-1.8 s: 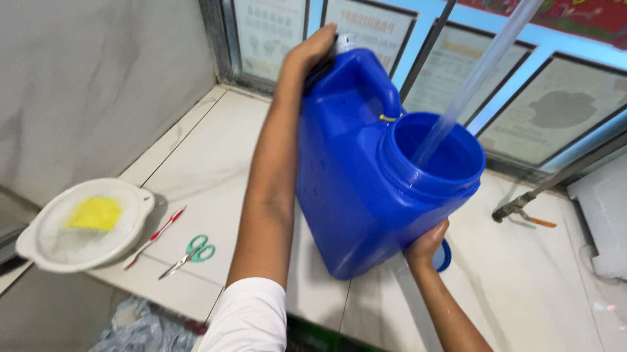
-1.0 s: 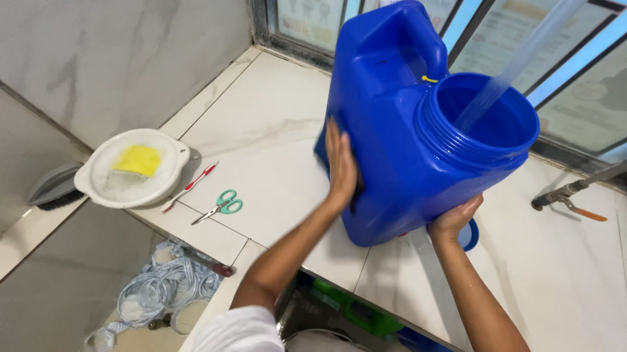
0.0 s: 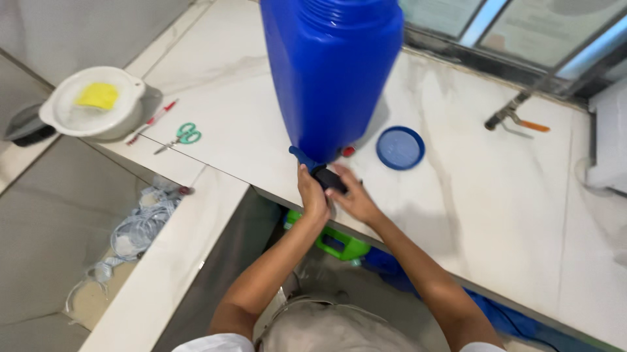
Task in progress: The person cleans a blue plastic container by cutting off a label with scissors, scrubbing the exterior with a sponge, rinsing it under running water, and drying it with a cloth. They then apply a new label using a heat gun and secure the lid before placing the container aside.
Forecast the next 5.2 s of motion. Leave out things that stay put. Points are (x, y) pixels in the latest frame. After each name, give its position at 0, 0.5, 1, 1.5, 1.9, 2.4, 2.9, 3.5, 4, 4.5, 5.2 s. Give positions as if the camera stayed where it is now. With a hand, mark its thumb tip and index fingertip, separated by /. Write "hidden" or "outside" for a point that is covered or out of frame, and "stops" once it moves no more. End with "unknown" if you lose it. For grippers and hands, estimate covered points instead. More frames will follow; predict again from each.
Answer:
blue and black cloth: (321, 173) (450, 231) (469, 217) (474, 214) stops
round blue screw cap: (401, 148) (401, 148) (401, 148) (401, 148) (398, 137) (551, 159) outside outside outside outside outside
white seal band with blue print: hidden hidden hidden hidden hidden hidden hidden outside (584, 186) (571, 157) (590, 174)
left hand: (306, 168)/(313, 157) (425, 206)/(440, 205) (448, 194)/(466, 201) (409, 173)/(401, 136) (382, 162)/(384, 155) (476, 153)/(476, 153) (547, 180)/(549, 177) (583, 186)/(591, 192) (582, 169)/(580, 177) (573, 155)/(573, 153) (611, 183)/(613, 173)
right hand: (335, 180)/(344, 156) (445, 226)/(445, 213) (474, 223)/(477, 209) (493, 221)/(489, 211) (583, 216)/(580, 211) outside outside outside (584, 201)/(591, 175) (594, 192)/(598, 177) (595, 183)/(604, 154)

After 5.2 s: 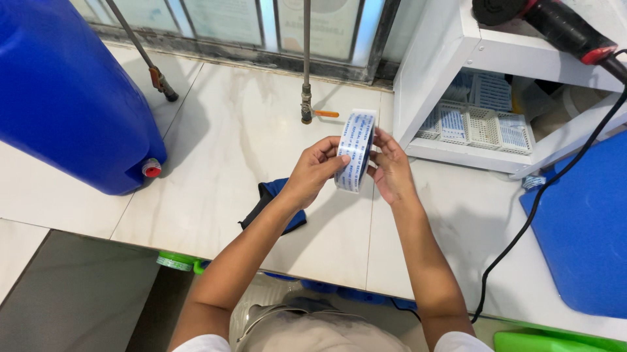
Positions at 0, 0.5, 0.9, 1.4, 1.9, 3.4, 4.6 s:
round blue screw cap: (359, 152) (362, 148) (349, 136) (329, 116) (306, 98) (293, 107) (264, 99)
white seal band with blue print: (355, 151) (358, 147) (346, 137) (330, 116) (308, 97) (279, 116) (262, 90)
red and black heat gun: (534, 17) (534, 17) (534, 17) outside (482, 123) (415, 180) (380, 183)
left hand: (348, 156)/(355, 146) (351, 153)/(358, 136) (342, 140)/(347, 125) (326, 112)/(330, 101) (301, 90)/(301, 81) (258, 98)/(268, 90) (242, 102)/(261, 94)
right hand: (374, 157)/(376, 130) (377, 152)/(374, 129) (466, 69)/(488, 38) (522, 23)/(543, 11) (448, 168)/(446, 147) (404, 209)/(390, 203) (366, 210)/(368, 197)

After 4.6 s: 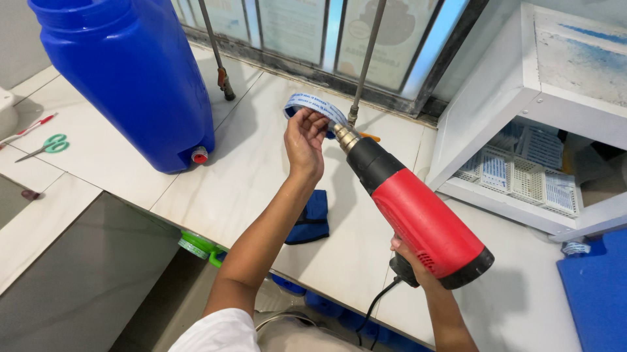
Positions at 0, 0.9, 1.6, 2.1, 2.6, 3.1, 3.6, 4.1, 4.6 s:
round blue screw cap: (317, 115) (329, 103) (271, 139) (242, 161) (255, 169) (265, 172) (264, 171) (246, 138) (246, 138)
translucent white inner lid: hidden (328, 101) (271, 137) (242, 160) (259, 173) (271, 177) (260, 167) (101, 137) (3, 135)
white seal band with blue print: (317, 107) (341, 103) (283, 145) (257, 167) (260, 182) (270, 188) (265, 183) (251, 151) (251, 151)
red and black heat gun: (416, 215) (450, 219) hidden hidden hidden hidden hidden hidden hidden
left hand: (297, 114)/(315, 110) (343, 141)/(348, 130) (282, 159)/(286, 148) (251, 181)/(258, 170) (255, 166)/(262, 162) (268, 164)/(272, 160) (256, 157)/(258, 151) (61, 153)/(62, 150) outside
right hand: (394, 240)/(398, 228) (423, 248)/(422, 230) unknown

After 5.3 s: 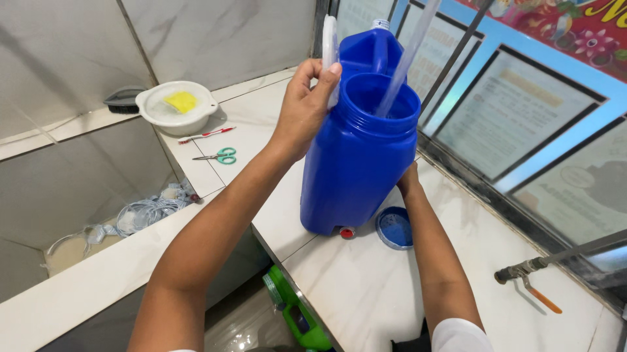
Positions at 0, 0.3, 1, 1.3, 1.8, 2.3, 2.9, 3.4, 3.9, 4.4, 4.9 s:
round blue screw cap: (396, 228) (396, 228) (396, 228) (396, 228) (396, 228) (396, 228) (396, 228) (396, 228) (404, 229) (436, 228) (428, 209)
translucent white inner lid: (330, 59) (334, 52) (369, 27) (360, 27) (366, 28) (366, 28) (366, 29) (362, 28) (369, 36) (409, 72) (364, 40)
white seal band with blue print: (393, 242) (393, 242) (393, 242) (393, 242) (393, 242) (393, 242) (393, 242) (393, 242) (391, 239) (449, 217) (432, 207)
left hand: (337, 67)/(332, 81) (335, 63)/(332, 61) (361, 57)/(367, 25) (350, 56)/(360, 35) (353, 57)/(364, 36) (353, 58)/(366, 33) (351, 56)/(365, 34) (348, 56)/(357, 43) (354, 65)/(368, 43) (394, 94)/(414, 67) (350, 66)/(366, 52)
right hand: (383, 151)/(385, 140) (383, 147)/(384, 137) (400, 178)/(400, 160) (399, 182)/(407, 158) (382, 159)/(390, 147) (383, 147)/(388, 136) (383, 154)/(387, 149) (397, 193)/(408, 171) (384, 213)/(394, 205) (452, 218)/(463, 218) (411, 167)/(412, 159)

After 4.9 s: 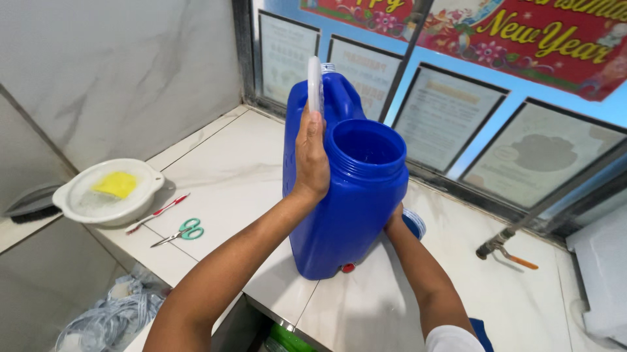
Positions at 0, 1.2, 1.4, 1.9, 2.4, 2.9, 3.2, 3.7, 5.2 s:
round blue screw cap: (413, 225) (413, 225) (413, 225) (444, 173) (449, 118) (412, 118) (375, 142) (364, 148) (371, 149)
translucent white inner lid: (315, 86) (322, 82) (326, 82) (369, 130) (371, 139) (370, 140) hidden hidden hidden
white seal band with blue print: (416, 220) (416, 220) (416, 220) (445, 171) (433, 119) (404, 126) (375, 161) (368, 171) (363, 173)
left hand: (313, 114)/(318, 95) (321, 112)/(320, 87) (324, 112)/(323, 86) (372, 156)/(382, 135) (381, 179)/(370, 139) (377, 162)/(364, 142) (345, 128)/(350, 113) (336, 147)/(340, 130) (326, 118)/(344, 88)
right hand: (374, 183)/(371, 174) (370, 186)/(369, 175) (370, 205)/(374, 192) (452, 154)/(463, 146) (476, 106)/(460, 100) (426, 102)/(411, 104) (385, 114)/(371, 112) (391, 114)/(360, 116) (423, 184)/(408, 168)

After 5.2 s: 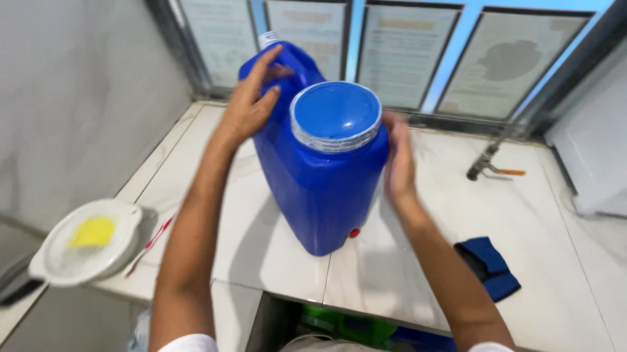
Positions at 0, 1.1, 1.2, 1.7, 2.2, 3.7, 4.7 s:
large blue plastic jerrycan: (318, 156) (341, 243) (357, 264) outside outside outside outside
round blue screw cap: (336, 114) (349, 224) (379, 260) outside outside outside hidden
white seal band with blue print: (336, 142) (370, 259) (406, 306) outside outside outside hidden
left hand: (279, 93)/(288, 55) (301, 158)/(289, 161) (308, 177)/(297, 180) (408, 345)/(397, 347) outside outside outside
right hand: (398, 130)/(378, 118) (431, 298)/(400, 292) (456, 319)/(420, 311) outside outside outside outside

